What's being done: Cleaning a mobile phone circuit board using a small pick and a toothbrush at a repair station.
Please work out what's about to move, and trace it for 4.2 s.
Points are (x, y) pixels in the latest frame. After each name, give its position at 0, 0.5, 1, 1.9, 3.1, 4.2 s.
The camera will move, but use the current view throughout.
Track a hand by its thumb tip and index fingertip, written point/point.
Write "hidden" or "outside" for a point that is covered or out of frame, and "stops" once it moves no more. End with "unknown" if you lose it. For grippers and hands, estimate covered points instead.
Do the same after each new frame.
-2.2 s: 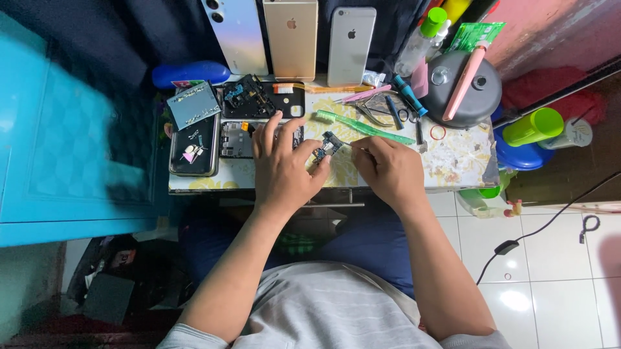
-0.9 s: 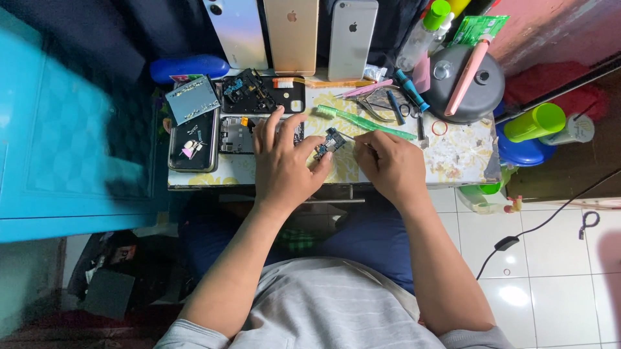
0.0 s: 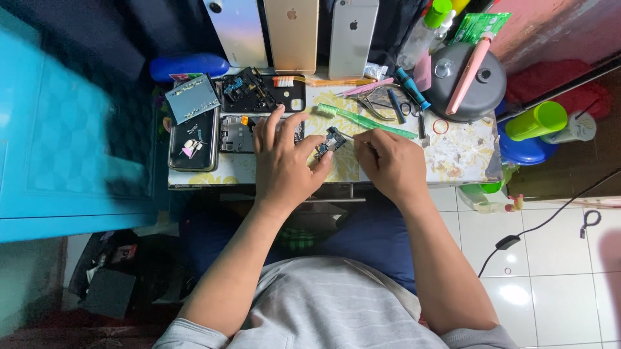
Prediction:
left hand: (328, 153)/(322, 145) (329, 154)/(321, 145) (335, 167)/(334, 146) (341, 190)/(336, 155) stops

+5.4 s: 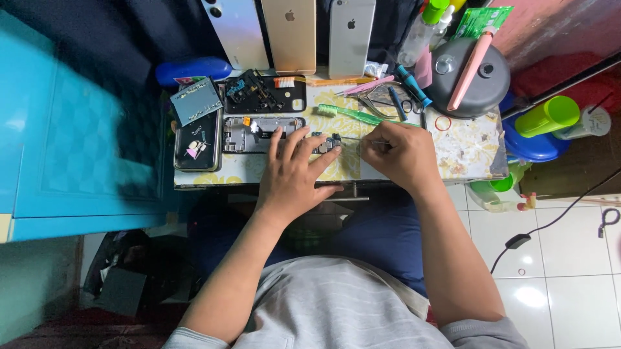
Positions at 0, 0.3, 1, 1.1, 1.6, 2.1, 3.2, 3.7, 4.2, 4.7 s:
right hand: (369, 143)/(369, 140) (370, 142)/(370, 140) (368, 144)/(369, 141) (368, 146)/(369, 144) (375, 155)/(375, 153) (372, 152)/(371, 148) (369, 148)/(367, 148) (368, 147)/(366, 146) stops

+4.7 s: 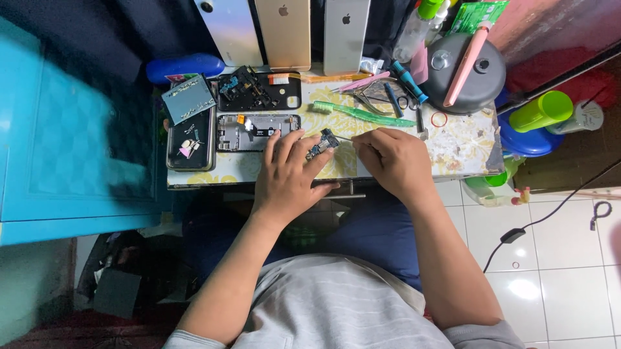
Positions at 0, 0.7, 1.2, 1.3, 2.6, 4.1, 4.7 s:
thin metal pick: (347, 139) (351, 141) (352, 144) (351, 143) (354, 143) (219, 190) (291, 182)
left hand: (338, 184)/(332, 153) (337, 185)/(334, 150) (336, 184)/(336, 150) (335, 185)/(336, 151) (335, 182)/(336, 149) (236, 197)/(262, 195) (282, 198)/(300, 206)
right hand: (360, 142)/(358, 144) (362, 145)/(361, 145) (365, 148)/(362, 146) (363, 147)/(363, 145) (368, 148)/(368, 148) (337, 201)/(327, 175) (371, 122)/(372, 116)

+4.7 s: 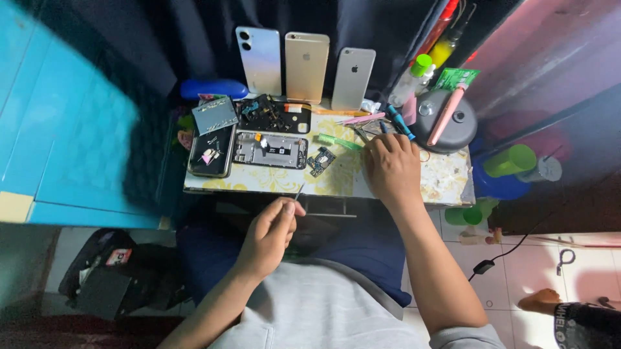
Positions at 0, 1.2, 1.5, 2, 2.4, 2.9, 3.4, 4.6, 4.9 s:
thin metal pick: (299, 193) (284, 181) (286, 181) (284, 187) (286, 189) (291, 196) (289, 201) stops
green toothbrush: (355, 146) (354, 163) (338, 171) (322, 185) (340, 177) (331, 182) (333, 214) (333, 219) (345, 205)
left hand: (291, 205)/(305, 215) (275, 194)/(289, 210) (277, 196)/(290, 210) (278, 203)/(289, 210) (277, 204)/(287, 213) (278, 206)/(288, 228) (277, 212)/(287, 229) (281, 211)/(291, 240) (280, 207)/(281, 238)
right hand: (368, 151)/(370, 146) (361, 172)/(356, 163) (346, 177)/(337, 170) (326, 191)/(322, 180) (344, 184)/(340, 171) (336, 191)/(332, 179) (338, 217)/(328, 201) (336, 223)/(329, 204) (352, 211)/(345, 192)

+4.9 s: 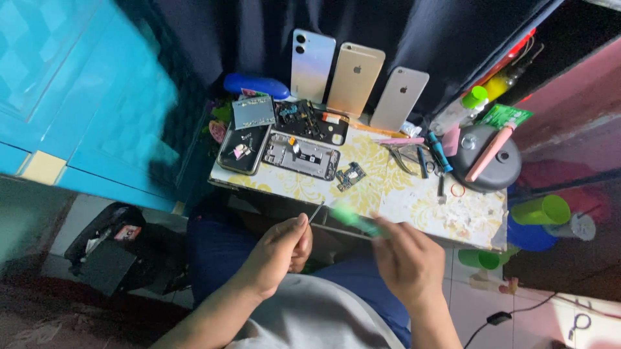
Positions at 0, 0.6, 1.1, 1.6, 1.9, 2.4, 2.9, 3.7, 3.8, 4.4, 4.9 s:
thin metal pick: (315, 213) (314, 215) (316, 223) (298, 222) (300, 220) (334, 222) (326, 239) (343, 237) (352, 226) (391, 186) (418, 158)
green toothbrush: (373, 229) (361, 232) (410, 174) (407, 182) stops
small pink paper piece: hidden hidden hidden (451, 133) (485, 133) (382, 210) (337, 231) (402, 219) (417, 222) (422, 250) (394, 215)
left hand: (304, 218)/(299, 251) (302, 224)/(295, 254) (300, 234)/(315, 250) (285, 235)/(301, 247) (284, 234)/(302, 247) (322, 229)/(340, 243) (324, 245)/(338, 253) (331, 245)/(334, 263) (337, 236)/(346, 239) (408, 161)/(410, 167) (342, 187)/(338, 169)
right hand: (378, 237)/(374, 215) (368, 239)/(361, 221) (409, 176)/(416, 162) (454, 133)/(457, 159) (486, 148)/(483, 149) (390, 210)/(387, 210) (341, 233)/(346, 232) (409, 215)/(414, 212) (424, 216)/(425, 219) (416, 257)/(426, 242) (393, 215)/(396, 211)

